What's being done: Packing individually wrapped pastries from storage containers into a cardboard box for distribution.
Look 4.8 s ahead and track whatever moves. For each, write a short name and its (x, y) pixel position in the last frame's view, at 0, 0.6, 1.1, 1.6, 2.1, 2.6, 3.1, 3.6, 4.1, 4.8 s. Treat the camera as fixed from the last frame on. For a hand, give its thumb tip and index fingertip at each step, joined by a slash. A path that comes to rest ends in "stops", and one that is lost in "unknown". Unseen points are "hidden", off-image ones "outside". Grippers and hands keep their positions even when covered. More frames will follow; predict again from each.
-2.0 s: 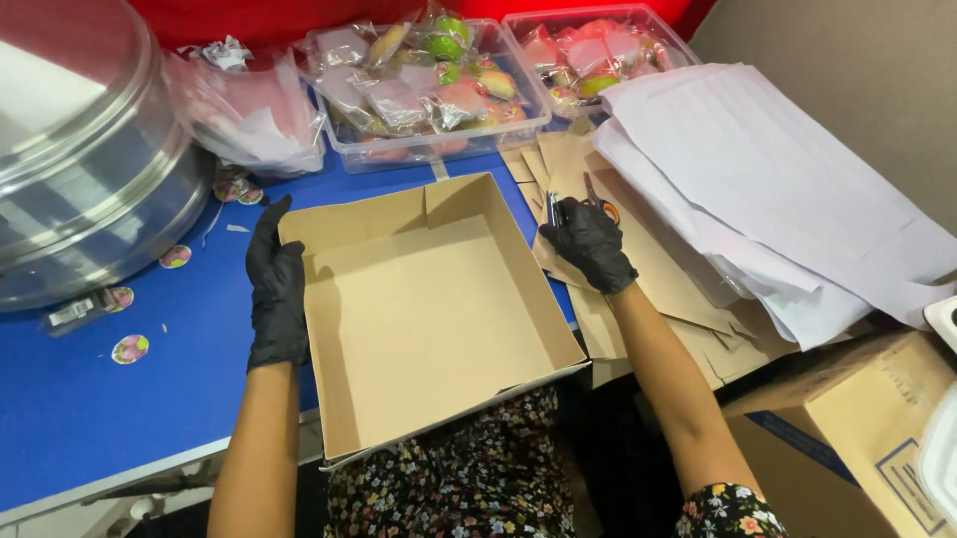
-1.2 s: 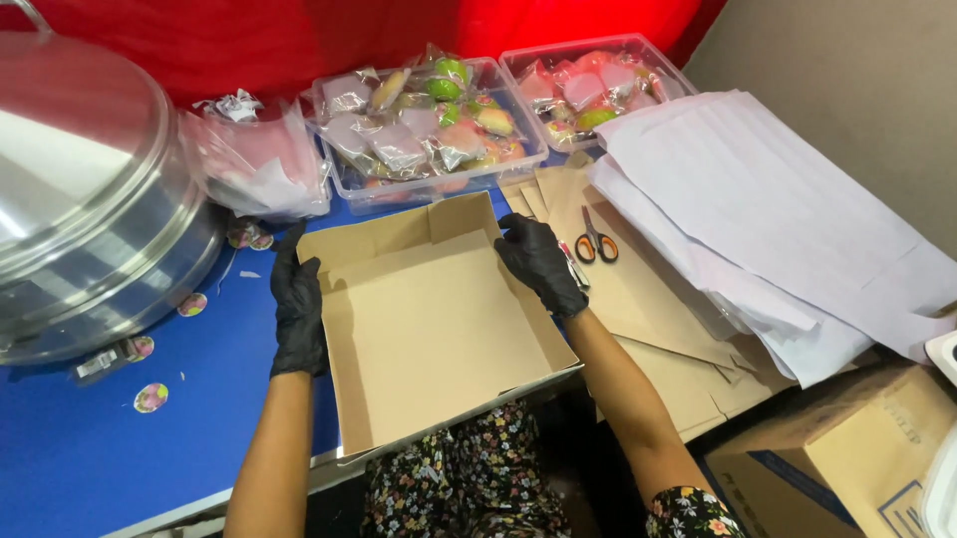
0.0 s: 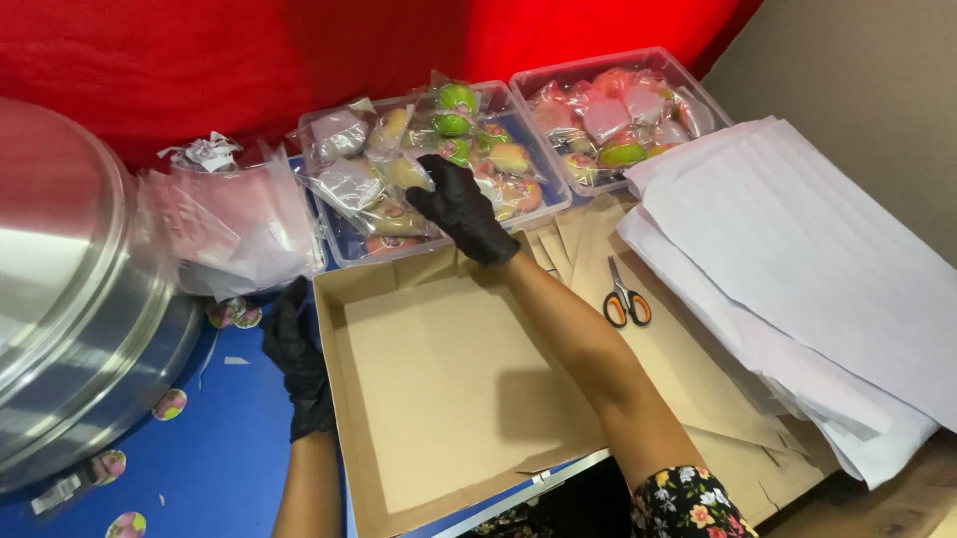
wrapped yellow bun: (407, 173) (422, 241) (436, 234) (394, 246) (417, 232) (477, 256) (423, 233) (409, 234) (422, 243) (431, 232)
left hand: (286, 303)/(300, 284) (380, 233)/(365, 227) (382, 230)/(371, 226) (352, 241)/(346, 224) (373, 214)/(370, 200) (374, 278)/(374, 245) (407, 239)/(395, 202) (376, 253)/(362, 242) (359, 241)/(367, 239) (393, 246)/(375, 230)
right hand: (396, 192)/(404, 163) (446, 223)/(450, 206) (465, 202)/(466, 200) (435, 195)/(431, 202) (447, 183)/(443, 197) (500, 209)/(495, 211) (452, 191)/(448, 190) (447, 211)/(453, 198) (462, 205)/(461, 203) (448, 211)/(459, 178)

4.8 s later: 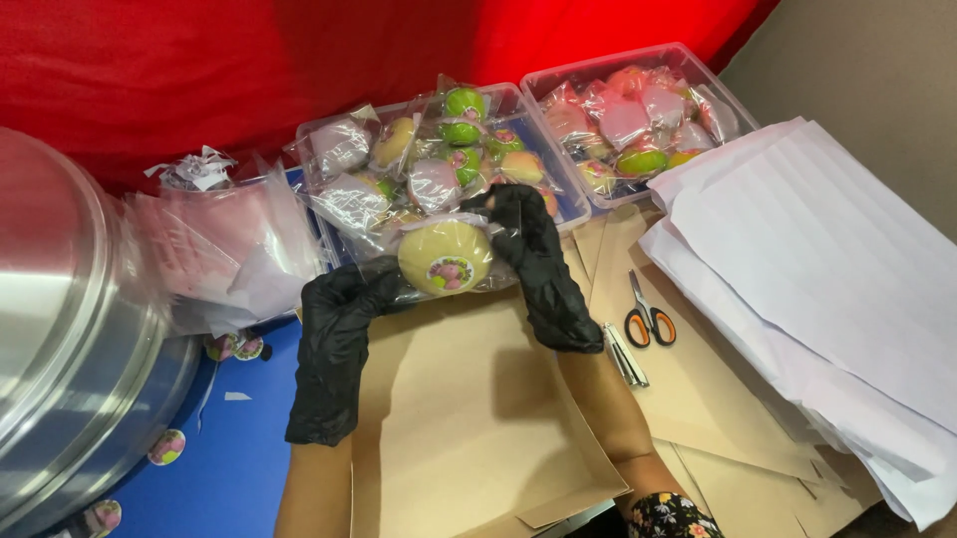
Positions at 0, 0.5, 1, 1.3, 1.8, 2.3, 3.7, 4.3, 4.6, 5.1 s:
open cardboard box: (464, 415) (464, 415) (464, 415) (464, 415) (464, 415) (464, 415) (464, 415) (464, 415) (454, 396) (459, 401)
wrapped yellow bun: (444, 257) (434, 276) (453, 265) (452, 263) (432, 267) (432, 273) (434, 341) (414, 365) (395, 368) (361, 366)
left hand: (403, 274)/(383, 256) (425, 302)/(395, 254) (397, 272)/(392, 252) (398, 282)/(386, 266) (420, 289)/(393, 265) (384, 279)/(378, 263) (374, 300)/(386, 328) (400, 346)/(398, 326) (333, 355)/(320, 289) (347, 363)/(330, 296)
right hand: (463, 238)/(475, 201) (435, 304)/(439, 236) (449, 313)/(451, 241) (455, 288)/(468, 214) (459, 271)/(464, 215) (462, 231)/(454, 220) (459, 271)/(458, 290) (445, 328)/(447, 297) (418, 398)/(376, 337) (365, 383)/(347, 330)

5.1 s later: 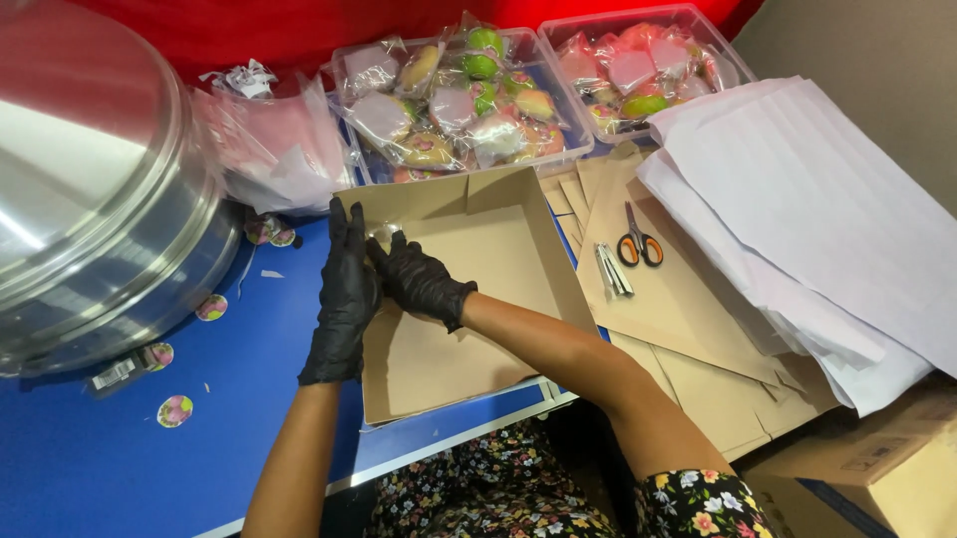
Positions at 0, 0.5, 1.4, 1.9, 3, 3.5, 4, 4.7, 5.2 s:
wrapped green bun: (493, 138) (493, 138) (490, 141) (437, 176) (482, 235) (468, 224) (456, 237) (463, 220) (466, 260)
left hand: (365, 269)/(355, 203) (393, 301)/(397, 270) (408, 308)/(397, 279) (402, 175)/(463, 183) (438, 268)/(424, 241) (386, 192)/(403, 201) (384, 188)/(412, 208) (461, 233)/(440, 203) (481, 293)/(454, 240)
right hand: (379, 290)/(367, 240) (472, 175)/(463, 156) (498, 130)/(523, 91) (461, 204)/(459, 161) (519, 172)/(507, 177) (538, 193)/(543, 177) (486, 180)/(484, 190) (461, 223)/(475, 192) (483, 212)/(489, 192)

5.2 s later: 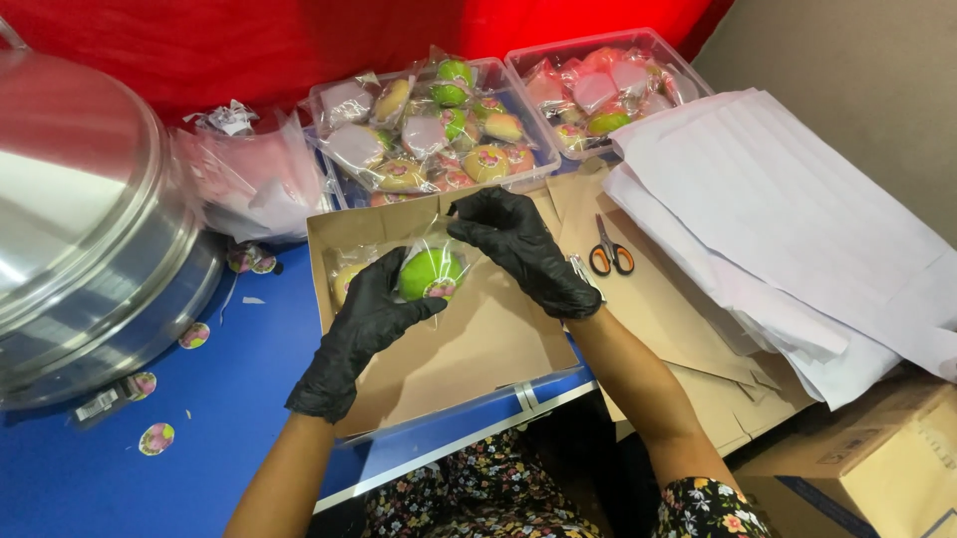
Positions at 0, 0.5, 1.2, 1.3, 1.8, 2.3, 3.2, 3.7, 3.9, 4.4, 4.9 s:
wrapped green bun: (431, 275) (436, 284) (380, 244) (382, 244) (377, 250) (378, 251) (432, 276) (415, 276) (412, 277) (414, 278) (420, 276)
left hand: (454, 307)/(427, 259) (438, 317)/(421, 268) (392, 231)/(379, 228) (389, 229)/(380, 223) (381, 223)/(377, 229) (381, 228)/(373, 233) (377, 320)/(382, 280) (399, 333)/(387, 292) (416, 329)/(394, 290) (408, 325)/(376, 273) (402, 304)/(390, 259)
right hand: (448, 229)/(452, 211) (422, 237)/(430, 211) (428, 254)/(442, 215) (423, 279)/(429, 249) (449, 283)/(423, 258) (431, 314)/(418, 298) (420, 275)/(435, 242) (419, 293)/(404, 251) (421, 302)/(402, 252) (417, 313)/(400, 251) (423, 302)/(395, 242)

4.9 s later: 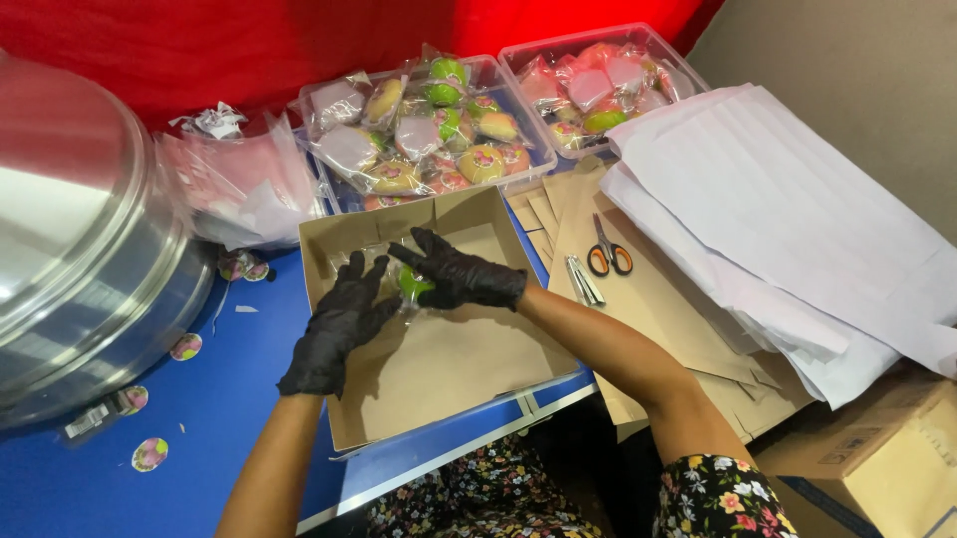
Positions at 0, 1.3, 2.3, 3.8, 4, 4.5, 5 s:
wrapped pink bun: (417, 136) (430, 146) (395, 252) (437, 343) (432, 317) (434, 313) (436, 338)
left hand: (397, 307)/(384, 261) (335, 250)/(363, 223) (388, 263)/(367, 225) (388, 330)/(397, 322) (389, 301)/(410, 294) (377, 299)/(396, 294) (367, 319)/(392, 328)
right hand: (418, 305)/(389, 244) (419, 164)/(446, 127) (432, 229)/(437, 219) (474, 326)/(480, 299) (476, 286)/(473, 279) (489, 287)/(476, 291) (496, 315)/(499, 294)

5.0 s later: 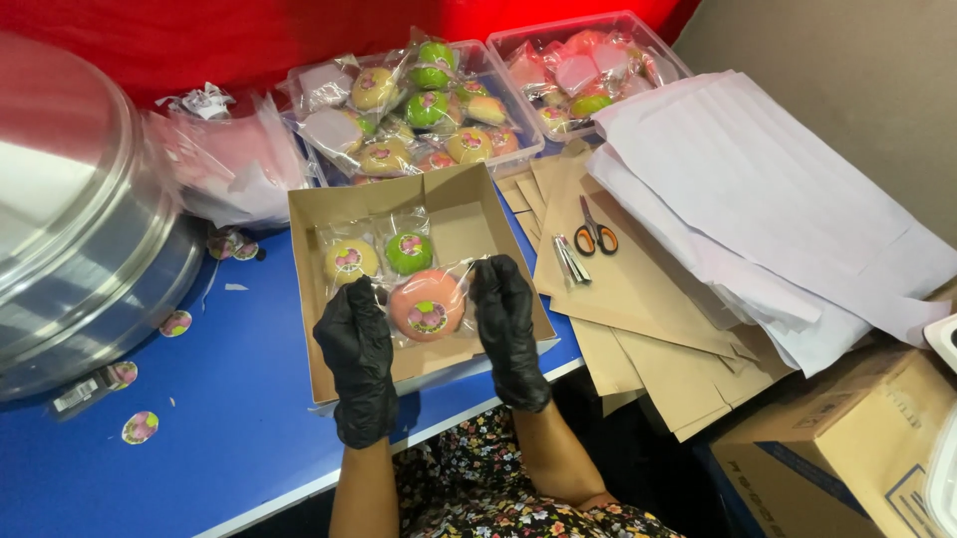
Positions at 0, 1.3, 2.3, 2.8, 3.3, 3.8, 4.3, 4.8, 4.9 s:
wrapped pink bun: (426, 305) (436, 307) (431, 299) (437, 310) (425, 319) (434, 327) (432, 299) (431, 253) (436, 227)
left hand: (358, 283)/(383, 294) (456, 354)/(397, 285) (384, 298)/(374, 289) (380, 290)/(369, 282) (365, 290)/(377, 298) (399, 295)/(370, 280) (423, 306)/(381, 286) (439, 266)/(391, 219) (408, 209)/(370, 172)
right hand: (484, 281)/(488, 261) (465, 271)/(458, 263) (458, 269)/(460, 261) (475, 268)/(458, 275) (483, 280)/(477, 281) (451, 293)/(469, 263) (446, 297)/(471, 263) (422, 288)/(441, 222) (430, 247)/(447, 187)

